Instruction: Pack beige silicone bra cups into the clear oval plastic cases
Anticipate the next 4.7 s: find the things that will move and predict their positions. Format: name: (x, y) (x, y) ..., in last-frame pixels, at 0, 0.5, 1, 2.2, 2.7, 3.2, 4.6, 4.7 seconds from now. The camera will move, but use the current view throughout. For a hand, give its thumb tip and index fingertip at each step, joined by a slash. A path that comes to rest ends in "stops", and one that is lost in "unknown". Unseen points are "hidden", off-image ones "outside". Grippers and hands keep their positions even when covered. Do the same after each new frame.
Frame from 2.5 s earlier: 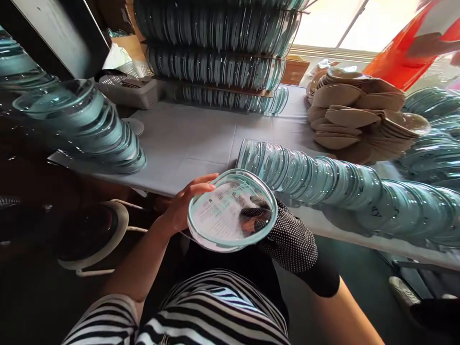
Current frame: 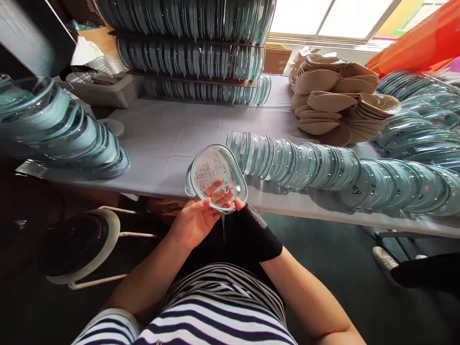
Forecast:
clear oval plastic case with teal trim: (218, 179) (219, 181) (228, 177) (218, 189) (217, 215) (211, 241) (236, 276) (236, 276)
left hand: (211, 196)/(221, 181) (210, 199)/(221, 196) (222, 219)/(229, 208) (150, 211)/(165, 185) (200, 206)/(211, 186) (219, 215)/(229, 205) (222, 231)/(225, 238) (219, 229)/(220, 239)

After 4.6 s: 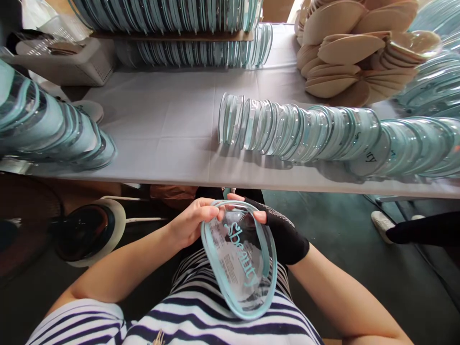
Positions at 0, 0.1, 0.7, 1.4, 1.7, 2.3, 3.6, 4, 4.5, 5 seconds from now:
clear oval plastic case with teal trim: (239, 259) (239, 258) (238, 263) (239, 264) (239, 262) (236, 272) (237, 266) stops
left hand: (221, 214)/(225, 221) (218, 213)/(220, 223) (217, 218)/(216, 228) (215, 219)/(215, 230) (215, 217)/(214, 228) (215, 214)/(227, 218) (224, 219)/(236, 209) (225, 218)/(235, 208) stops
right hand: (252, 214)/(230, 196) (256, 211)/(236, 191) (253, 217)/(231, 206) (254, 208)/(233, 202) (250, 207)/(229, 204) (238, 270)/(218, 233) (261, 229)/(242, 199) (261, 230)/(237, 204) (261, 224)/(238, 205) (259, 228)/(233, 211)

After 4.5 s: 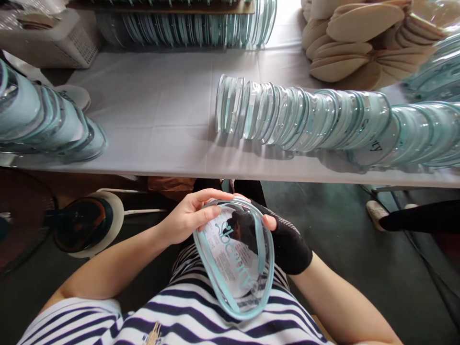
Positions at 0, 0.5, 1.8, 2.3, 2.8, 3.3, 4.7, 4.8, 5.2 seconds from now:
clear oval plastic case with teal trim: (235, 258) (235, 257) (237, 255) (237, 256) (238, 255) (237, 263) (224, 236) (225, 237) (228, 238)
left hand: (223, 209)/(232, 199) (223, 206)/(233, 197) (215, 195)/(234, 195) (217, 195)/(234, 197) (217, 194)/(232, 196) (218, 196)/(233, 197) (209, 189)/(218, 182) (209, 189)/(218, 183) (211, 194)/(220, 187)
right hand: (261, 216)/(237, 196) (259, 220)/(232, 202) (258, 204)/(238, 190) (256, 208)/(229, 209) (262, 211)/(240, 197) (260, 213)/(239, 190) (271, 207)/(263, 178) (268, 207)/(263, 179) (281, 194)/(270, 185)

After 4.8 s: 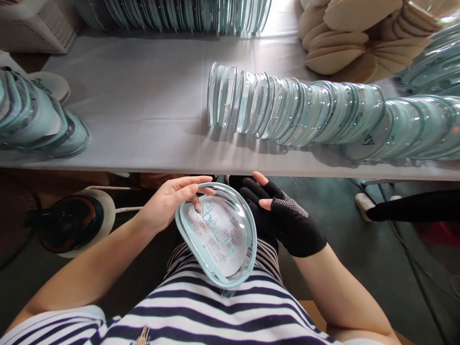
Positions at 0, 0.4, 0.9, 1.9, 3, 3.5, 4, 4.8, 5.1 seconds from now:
clear oval plastic case with teal trim: (217, 235) (221, 235) (218, 232) (233, 253) (230, 235) (228, 232) (240, 243) (221, 236) (220, 242)
left hand: (201, 186)/(211, 179) (202, 191)/(213, 183) (206, 225)/(227, 192) (195, 228)/(224, 184) (214, 223)/(234, 189) (201, 213)/(228, 187) (219, 225)/(220, 227) (224, 187)/(231, 183) (227, 192)/(233, 186)
right hand: (261, 203)/(257, 174) (274, 190)/(264, 180) (229, 281)/(208, 224) (288, 215)/(261, 184) (251, 218)/(235, 235) (255, 194)/(244, 215) (198, 198)/(188, 175) (243, 201)/(228, 181) (238, 216)/(220, 189)

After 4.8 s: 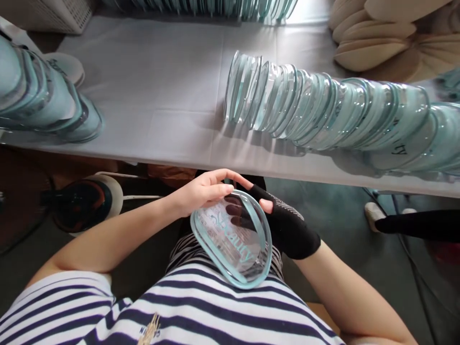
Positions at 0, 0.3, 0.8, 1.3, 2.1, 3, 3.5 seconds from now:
clear oval plastic case with teal trim: (231, 238) (231, 244) (230, 248) (227, 238) (231, 237) (222, 224) (172, 154)
left hand: (239, 188)/(245, 184) (242, 194)/(248, 187) (240, 198)/(246, 194) (243, 195)/(244, 198) (237, 191)/(245, 192) (211, 160)/(228, 155) unknown
right hand: (257, 204)/(240, 181) (251, 220)/(233, 188) (251, 211)/(231, 201) (235, 208)/(228, 206) (248, 196)/(229, 194) (255, 187)/(249, 159) (182, 145)/(182, 82)

